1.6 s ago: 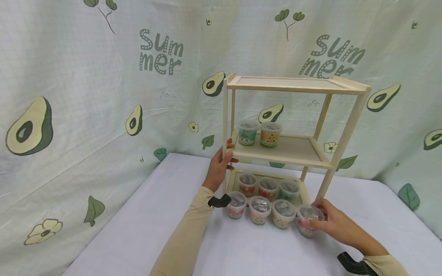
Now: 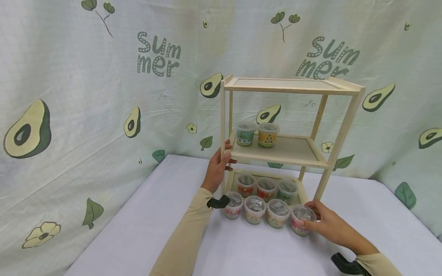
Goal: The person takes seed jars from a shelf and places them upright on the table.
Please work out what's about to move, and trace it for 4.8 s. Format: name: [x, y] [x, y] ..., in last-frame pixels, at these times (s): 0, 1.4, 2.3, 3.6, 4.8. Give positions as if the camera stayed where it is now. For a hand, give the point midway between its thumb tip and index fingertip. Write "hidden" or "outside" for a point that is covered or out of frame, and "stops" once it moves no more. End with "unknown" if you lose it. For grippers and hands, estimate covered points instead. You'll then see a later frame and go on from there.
right hand: [306, 216] [311, 209] [314, 185] [291, 134] [273, 128]

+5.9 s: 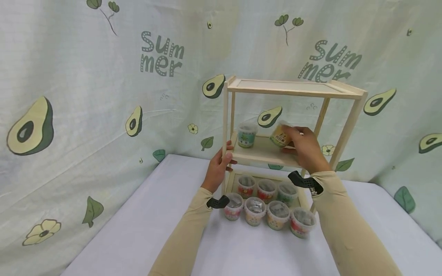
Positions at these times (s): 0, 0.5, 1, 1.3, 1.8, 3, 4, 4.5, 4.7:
seed jar with yellow label: [282, 135] [291, 139] [299, 150] [306, 156] [315, 167] [327, 195] [331, 219] [329, 223] [329, 224]
right hand: [292, 126] [300, 132] [310, 143] [316, 150] [326, 162] [335, 189] [337, 213] [333, 218] [332, 219]

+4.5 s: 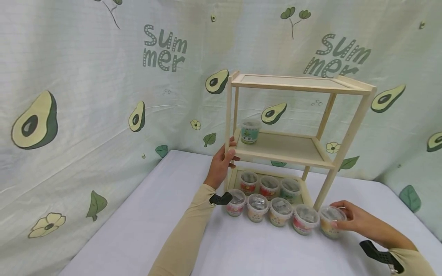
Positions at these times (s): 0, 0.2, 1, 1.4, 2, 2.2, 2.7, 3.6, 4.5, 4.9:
right hand: [337, 217] [335, 217] [335, 215] [342, 200] [345, 191] [343, 190] [334, 188] [309, 149] [270, 129] [258, 125]

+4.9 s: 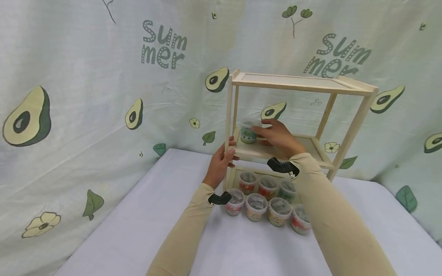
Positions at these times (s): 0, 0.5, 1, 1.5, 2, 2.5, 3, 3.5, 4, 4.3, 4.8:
seed jar with green label: [249, 131] [250, 130] [253, 130] [266, 131] [272, 142] [273, 156] [261, 177] [244, 201] [239, 215] [236, 219] [232, 220]
right hand: [259, 124] [253, 123] [257, 121] [273, 123] [280, 136] [281, 150] [268, 173] [248, 199] [242, 210] [239, 215] [235, 219]

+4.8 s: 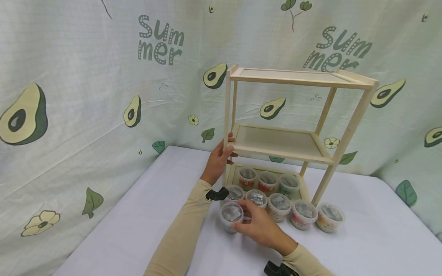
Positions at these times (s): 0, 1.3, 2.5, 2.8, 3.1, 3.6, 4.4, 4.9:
seed jar with light blue label: [289, 185] [289, 185] [289, 185] [289, 185] [289, 186] [290, 185] [295, 179] [292, 175]
right hand: [234, 216] [258, 196] [290, 172] [290, 176] [290, 180] [290, 183] [295, 173] [294, 170]

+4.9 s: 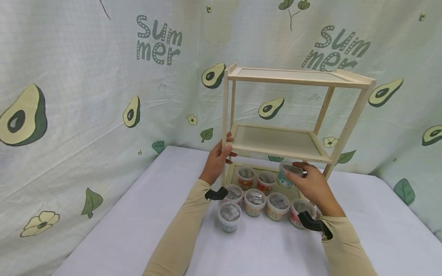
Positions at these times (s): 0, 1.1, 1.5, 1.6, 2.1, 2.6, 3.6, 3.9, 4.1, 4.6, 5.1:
seed jar with light blue label: [289, 175] [276, 189] [271, 192] [270, 193] [261, 206] [259, 219] [255, 224] stops
right hand: [292, 169] [279, 183] [274, 187] [273, 188] [264, 200] [259, 215] [254, 224] [255, 224] [254, 225] [254, 226] [261, 218]

